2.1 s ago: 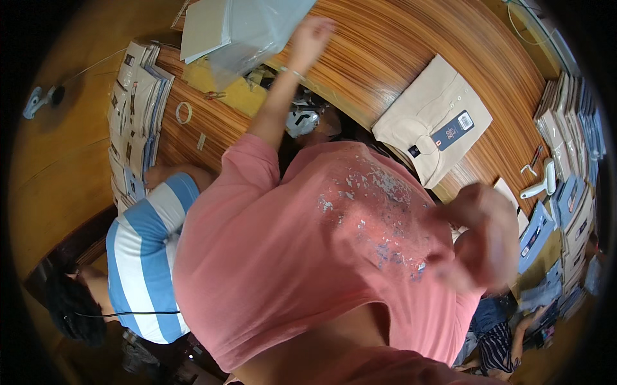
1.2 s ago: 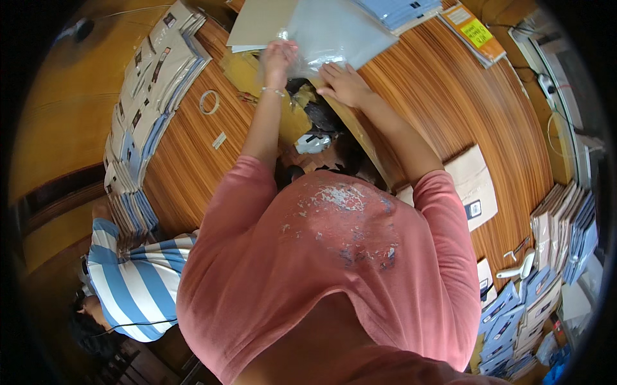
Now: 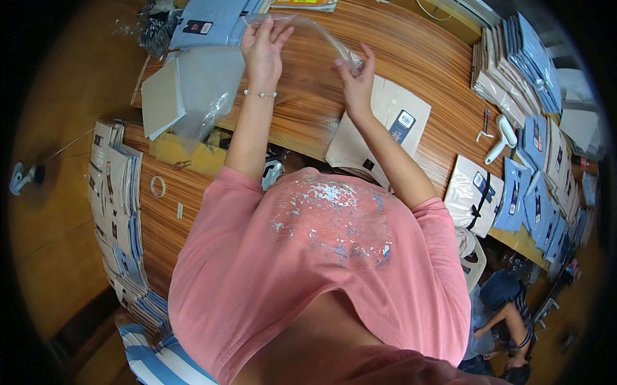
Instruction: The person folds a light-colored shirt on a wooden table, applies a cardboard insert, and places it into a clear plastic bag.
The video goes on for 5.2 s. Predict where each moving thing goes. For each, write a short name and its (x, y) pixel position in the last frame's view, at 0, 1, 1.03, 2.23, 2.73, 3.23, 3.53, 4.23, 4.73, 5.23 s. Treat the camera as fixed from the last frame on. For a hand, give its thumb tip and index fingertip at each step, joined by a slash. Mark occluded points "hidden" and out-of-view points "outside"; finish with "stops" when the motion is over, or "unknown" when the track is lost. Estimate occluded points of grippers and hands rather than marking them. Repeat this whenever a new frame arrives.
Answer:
clear plastic bag: (313, 48) (335, 52) (335, 52) (334, 42) (335, 44) (336, 44) (336, 44) (338, 47) (372, 41) (407, 60)
left hand: (268, 19)/(270, 18) (272, 9)/(272, 6) (269, 8)/(270, 5) (266, 20)/(271, 9) (266, 19)/(269, 8) (260, 16)/(264, 3) (262, 13)/(265, 3) (281, 11)/(282, 9) (363, 70)/(361, 72) (380, 67)/(383, 69)
right hand: (336, 61)/(359, 45) (402, 37)/(396, 31) (404, 36)/(400, 29) (417, 42)/(410, 34) (403, 43)/(404, 31) (407, 41)/(412, 32) (407, 40)/(410, 33) (404, 46)/(403, 37) (398, 29)/(391, 28) (439, 86)/(439, 81)

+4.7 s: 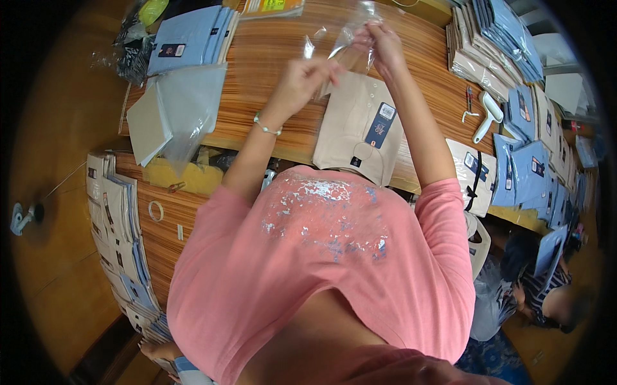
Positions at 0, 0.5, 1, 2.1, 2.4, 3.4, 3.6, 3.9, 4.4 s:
clear plastic bag: (339, 40) (378, 52) (372, 58) (369, 77) (372, 95) (356, 126) (355, 126) (358, 122) (356, 84)
folded beige shirt: (360, 127) (360, 127) (360, 127) (360, 127) (360, 127) (355, 127) (355, 126) (359, 119) (356, 84)
left hand: (333, 71)/(332, 73) (354, 64)/(357, 65) (339, 60)/(343, 61) (337, 101)/(336, 93) (333, 113)/(333, 105) (308, 161)/(307, 159) (316, 150)/(312, 152) (320, 141)/(316, 130) (346, 117)/(351, 89)
right hand: (364, 24)/(358, 24) (416, 73)/(415, 68) (407, 89)/(405, 87) (398, 125)/(403, 133) (394, 145)/(400, 156) (382, 177)/(387, 164) (382, 167)/(384, 160) (381, 162)/(380, 157) (368, 121)/(366, 104)

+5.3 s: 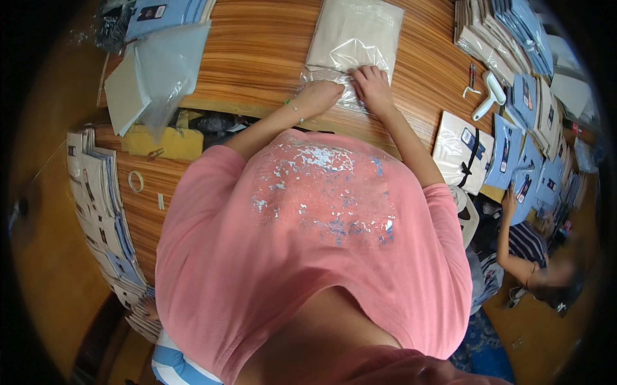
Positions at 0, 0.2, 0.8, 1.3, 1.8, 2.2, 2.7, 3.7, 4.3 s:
clear plastic bag: (355, 43) (350, 41) (349, 38) (350, 43) (350, 51) (347, 58) stops
folded beige shirt: (356, 35) (353, 33) (351, 30) (352, 37) (353, 42) (350, 50) stops
left hand: (338, 97)/(335, 96) (341, 100)/(345, 84) (345, 95)/(348, 75) (329, 70)/(337, 62) (359, 75)/(373, 69) (351, 82)/(367, 74) (350, 80)/(367, 73) unknown
right hand: (355, 84)/(352, 72) (354, 80)/(349, 68) (352, 64)/(348, 48) (338, 83)/(337, 70) (314, 86)/(318, 83) (313, 97)/(311, 92) (344, 97)/(345, 94) (371, 106)/(368, 102) (368, 120)/(369, 113)

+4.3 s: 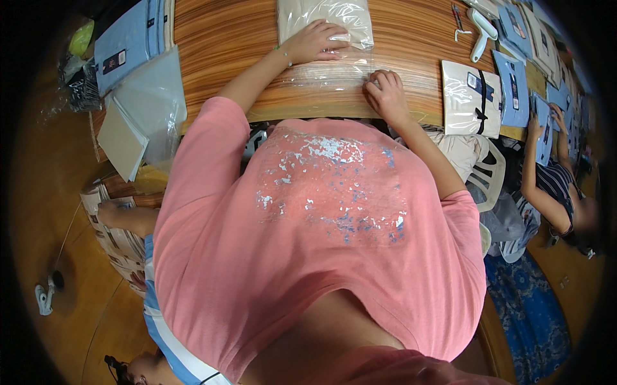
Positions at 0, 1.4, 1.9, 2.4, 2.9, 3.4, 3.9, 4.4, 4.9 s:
clear plastic bag: (325, 33) (323, 45) (320, 39) (319, 34) (318, 30) (319, 28) stops
left hand: (337, 57)/(350, 44) (335, 72)/(338, 61) (277, 79)/(285, 71) (286, 78)/(288, 70) (270, 54)/(277, 58) (272, 42)/(279, 43) (277, 32)/(277, 36) (282, 32)/(278, 35) (286, 41)/(277, 26)
right hand: (369, 91)/(367, 84) (385, 79)/(383, 68) (376, 65)/(371, 60) (371, 69)/(368, 63) (371, 41)/(370, 46) (370, 39)/(370, 46) (369, 37)/(367, 40) stops

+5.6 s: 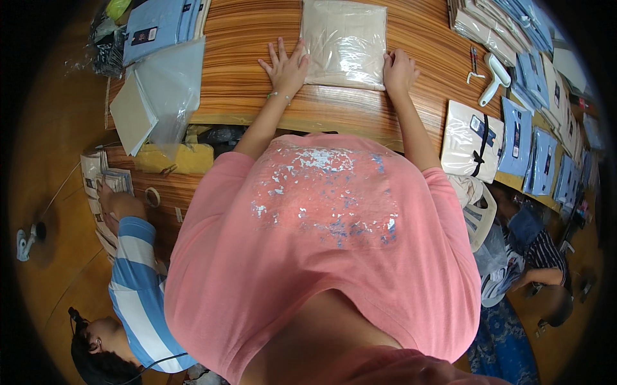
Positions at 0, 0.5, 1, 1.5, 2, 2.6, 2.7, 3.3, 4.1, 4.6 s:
clear plastic bag: (344, 45) (344, 44) (344, 45) (342, 44) (350, 18) (351, 59) stops
folded beige shirt: (344, 45) (344, 44) (344, 45) (342, 44) (350, 18) (351, 59) stops
right hand: (387, 56)/(391, 56) (337, 73)/(351, 48) (347, 71)/(377, 49) (381, 85)/(395, 61) (392, 49)/(392, 35) (361, 42)/(368, 26) (353, 47)/(359, 31) (351, 51)/(355, 33) (351, 48)/(356, 33) (355, 39)/(360, 22)

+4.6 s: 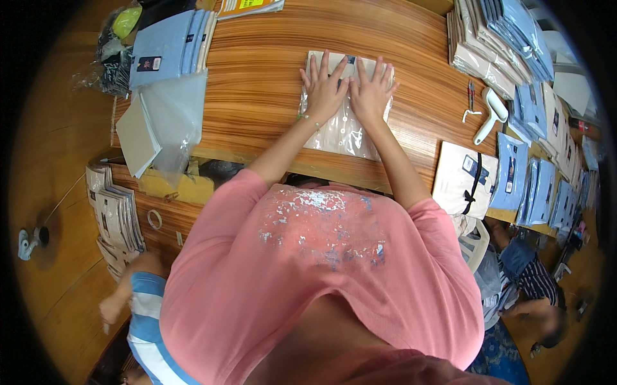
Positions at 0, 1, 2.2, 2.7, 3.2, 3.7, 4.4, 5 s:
folded light blue shirts: (161, 50) (155, 62) (161, 51) (155, 47) (149, 46) (166, 48) (166, 52) (166, 42)
left hand: (348, 81)/(347, 59) (170, 81)/(175, 79) (157, 69)/(168, 69) (143, 51)/(153, 55) (145, 44)/(154, 56) (181, 57)/(184, 57) (147, 77)/(137, 76) (133, 59)/(127, 59)

